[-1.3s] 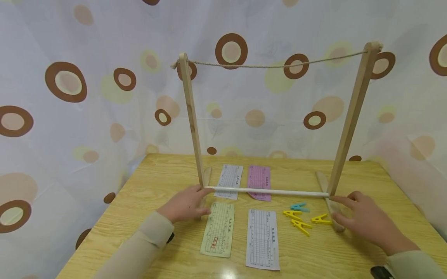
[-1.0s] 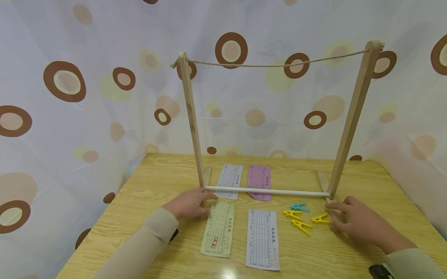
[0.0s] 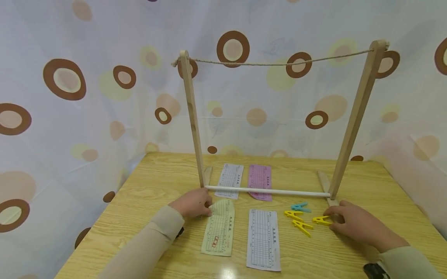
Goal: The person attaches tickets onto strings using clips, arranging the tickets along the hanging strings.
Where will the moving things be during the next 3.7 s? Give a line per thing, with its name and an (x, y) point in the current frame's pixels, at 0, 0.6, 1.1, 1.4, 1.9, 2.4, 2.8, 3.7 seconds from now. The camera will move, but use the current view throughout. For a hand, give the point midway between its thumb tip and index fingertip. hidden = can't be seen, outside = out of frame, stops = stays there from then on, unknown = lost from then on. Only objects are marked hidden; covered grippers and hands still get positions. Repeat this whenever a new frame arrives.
yellow-green paper ticket: (220, 228) (225, 220) (238, 200) (243, 187) (254, 178) (271, 162) (295, 142) (335, 100)
yellow clothes clip: (322, 220) (328, 209) (328, 193) (335, 182) (346, 161) (351, 125) (363, 89) (365, 44)
left hand: (215, 210) (222, 196) (231, 184) (236, 177) (246, 164) (261, 147) (280, 128) (322, 88)
right hand: (327, 219) (328, 207) (331, 191) (338, 182) (349, 159) (357, 124) (372, 87) (376, 33)

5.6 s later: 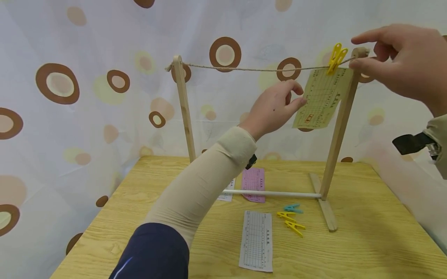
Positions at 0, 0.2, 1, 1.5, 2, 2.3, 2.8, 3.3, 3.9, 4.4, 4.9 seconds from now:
white paper ticket: (256, 240) (256, 240) (256, 240) (256, 240) (256, 240) (256, 240) (256, 240) (256, 240) (257, 241) (250, 237) (253, 218)
yellow clothes clip: (295, 227) (295, 227) (295, 227) (295, 227) (295, 227) (295, 227) (295, 227) (295, 227) (294, 227) (294, 225) (303, 211)
left hand: (306, 100) (302, 107) (284, 144) (274, 172) (258, 193) (255, 207) (254, 216) (255, 219) (249, 221) (253, 215) (255, 197)
right hand: (353, 58) (356, 66) (326, 140) (317, 170) (311, 198) (306, 213) (304, 227) (304, 231) (301, 231) (302, 224) (306, 208)

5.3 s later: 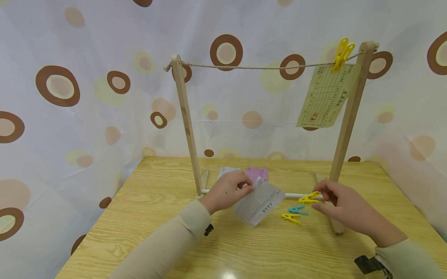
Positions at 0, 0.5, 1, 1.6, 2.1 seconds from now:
white paper ticket: (260, 202) (267, 188) (273, 170) (277, 142) (276, 118)
yellow clothes clip: (309, 198) (311, 183) (313, 158) (311, 96) (293, 65)
left hand: (257, 186) (260, 175) (263, 159) (265, 132) (265, 109)
right hand: (314, 197) (317, 182) (320, 155) (320, 96) (306, 60)

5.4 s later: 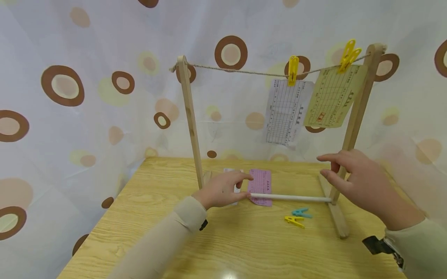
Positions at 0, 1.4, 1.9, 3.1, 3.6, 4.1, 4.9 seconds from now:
pink paper ticket: (261, 187) (263, 200) (262, 209) (250, 238) (249, 242) (253, 240) (264, 227)
left hand: (256, 186) (261, 216) (258, 212) (250, 220) (248, 215) (246, 213) (255, 200)
right hand: (319, 165) (304, 209) (303, 209) (306, 217) (308, 216) (310, 213) (306, 205)

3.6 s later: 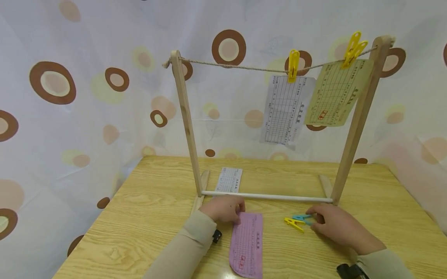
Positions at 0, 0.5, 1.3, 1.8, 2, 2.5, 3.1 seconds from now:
pink paper ticket: (247, 244) (251, 242) (263, 229) (266, 221) (267, 216) (254, 198) (247, 176)
light blue clothes clip: (303, 219) (303, 217) (307, 210) (302, 207) (302, 204) (303, 184) (300, 154)
left hand: (246, 215) (244, 214) (253, 201) (255, 197) (255, 193) (248, 184) (239, 155)
right hand: (308, 217) (310, 214) (306, 206) (305, 203) (306, 199) (308, 184) (306, 153)

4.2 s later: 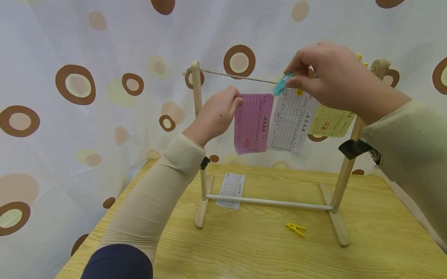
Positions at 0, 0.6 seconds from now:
light blue clothes clip: (282, 84) (275, 76)
left hand: (247, 104) (250, 95)
right hand: (290, 84) (283, 71)

